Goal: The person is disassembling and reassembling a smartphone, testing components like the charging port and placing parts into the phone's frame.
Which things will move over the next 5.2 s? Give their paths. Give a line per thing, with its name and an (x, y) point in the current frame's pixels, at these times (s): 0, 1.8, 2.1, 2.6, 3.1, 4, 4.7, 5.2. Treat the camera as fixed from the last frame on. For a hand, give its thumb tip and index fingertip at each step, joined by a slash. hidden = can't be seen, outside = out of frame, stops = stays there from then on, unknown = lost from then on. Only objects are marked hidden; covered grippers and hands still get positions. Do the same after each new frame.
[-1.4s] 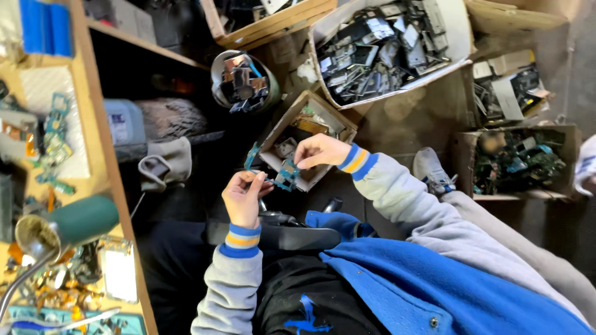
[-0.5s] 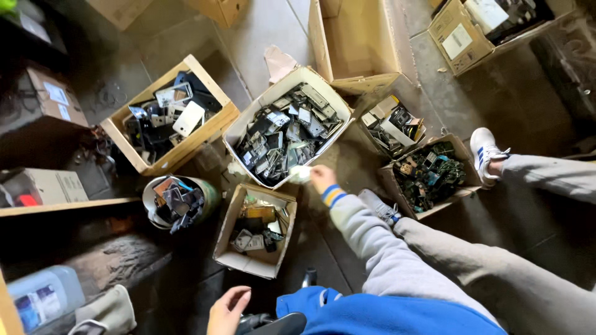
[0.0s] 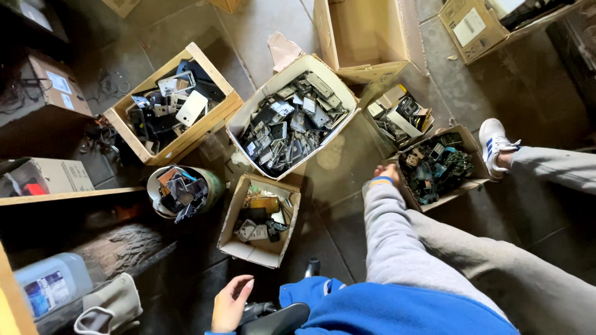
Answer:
white smartphone frame: (251, 232) (251, 232) (249, 231) (243, 234) (250, 235) outside outside outside
left hand: (251, 283)/(254, 279) (215, 298)/(219, 298) (216, 296)/(220, 298) (211, 298)/(217, 299) (221, 308)/(221, 305) outside outside outside
right hand: (393, 164)/(388, 164) (273, 236)/(271, 232) (264, 236)/(265, 227) (259, 238)/(258, 235) (274, 243)/(266, 231) (171, 315)/(174, 313) outside outside

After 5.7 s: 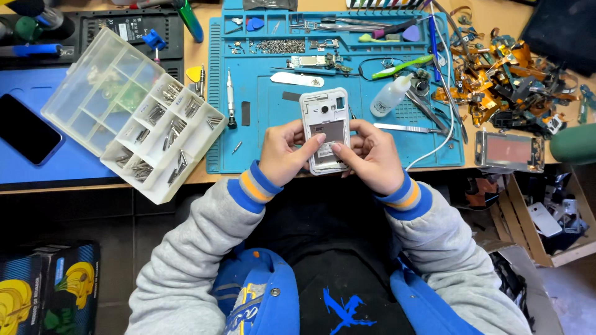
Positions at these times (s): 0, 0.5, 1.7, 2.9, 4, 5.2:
white smartphone frame: (327, 131) (331, 131) (290, 127) (316, 122) stops
black precision screwdriver: (357, 135) (357, 135) (357, 135) (370, 138) (356, 140) (353, 137)
left hand: (325, 135)/(323, 135) (327, 139)/(322, 127) (305, 111)/(303, 114) (312, 139)/(297, 107) (322, 166)/(325, 128) (321, 166)/(324, 127)
right hand: (335, 147)/(333, 130) (340, 149)/(344, 128) (366, 154)/(378, 147) (380, 130)/(391, 108) (357, 136)/(369, 127) (347, 143)/(357, 128)

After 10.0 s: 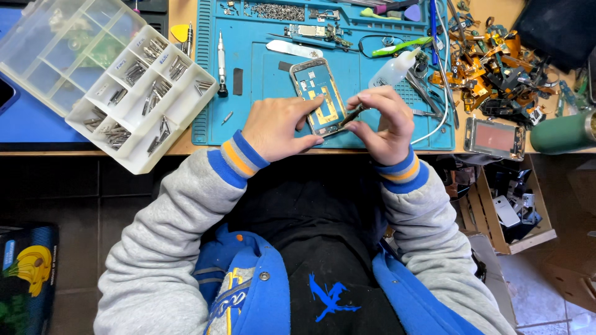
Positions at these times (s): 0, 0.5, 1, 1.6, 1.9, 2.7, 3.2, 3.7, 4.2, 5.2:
black precision screwdriver: (354, 113) (354, 109) (353, 109) (354, 110) (355, 111) (344, 117) (344, 124) (353, 120) (348, 120) (349, 117)
left hand: (318, 141)/(323, 101) (319, 142)/(323, 101) (318, 142)/(323, 101) (319, 130)/(321, 115) (315, 125)/(313, 122) (315, 125)/(312, 122) (316, 124)/(315, 121) (317, 124)/(315, 122) (314, 90)/(313, 91) (320, 102)/(317, 97)
right hand: (346, 117)/(358, 93) (349, 115)/(366, 89) (346, 117)/(364, 87) (350, 116)/(383, 96) (349, 117)/(382, 91) (337, 126)/(355, 106) (338, 126)/(346, 109) (338, 129)/(348, 107) (338, 126)/(343, 108) (335, 123)/(348, 100)

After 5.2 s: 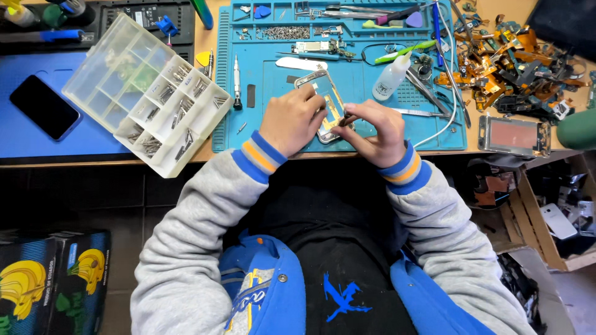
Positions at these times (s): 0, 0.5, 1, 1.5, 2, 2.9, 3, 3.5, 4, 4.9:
black precision screwdriver: (346, 121) (339, 123) (342, 122) (344, 120) (342, 121) (344, 119) (361, 110) (351, 108) (354, 106) (374, 99)
left hand: (324, 110)/(321, 106) (323, 110)/(319, 112) (324, 111)/(319, 112) (325, 115)/(323, 112) (333, 138)/(329, 134) (336, 139)/(330, 133) (336, 139)/(330, 135) (341, 136)/(332, 135) (305, 9)/(297, 17) (349, 151)/(313, 72)
right hand: (334, 128)/(342, 106) (336, 128)/(341, 106) (341, 126)/(346, 108) (342, 125)/(350, 106) (341, 124)/(347, 104) (344, 122)/(354, 97) (353, 115)/(368, 91) (349, 111)/(355, 91) (353, 113)/(359, 93) (371, 102)/(395, 80)

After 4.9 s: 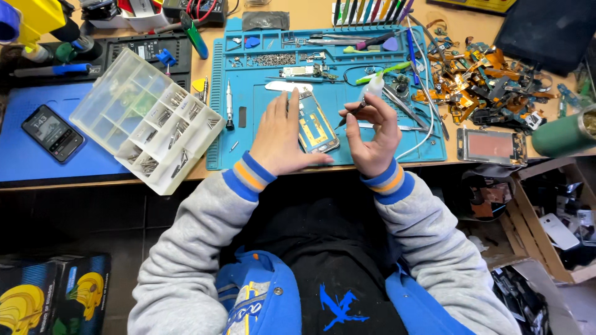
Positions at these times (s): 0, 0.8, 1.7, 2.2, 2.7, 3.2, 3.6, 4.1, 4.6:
white smartphone frame: (312, 124) (307, 122) (310, 129) (303, 139) (302, 139) (304, 139) (304, 138) (303, 138) (301, 144)
left hand: (333, 162)/(296, 90) (335, 140)/(297, 96) (319, 151)/(317, 104) (319, 159)/(316, 113) (321, 159)/(315, 113) (321, 160)/(315, 113) (320, 160)/(315, 113) (321, 162)/(314, 111) (326, 167)/(314, 110)
right hand: (349, 115)/(368, 94) (357, 114)/(383, 95) (339, 115)/(353, 101) (338, 113)/(353, 95) (337, 114)/(350, 93) (337, 114)/(352, 95) (334, 117)/(352, 97) (339, 115)/(348, 96) (333, 118)/(350, 98)

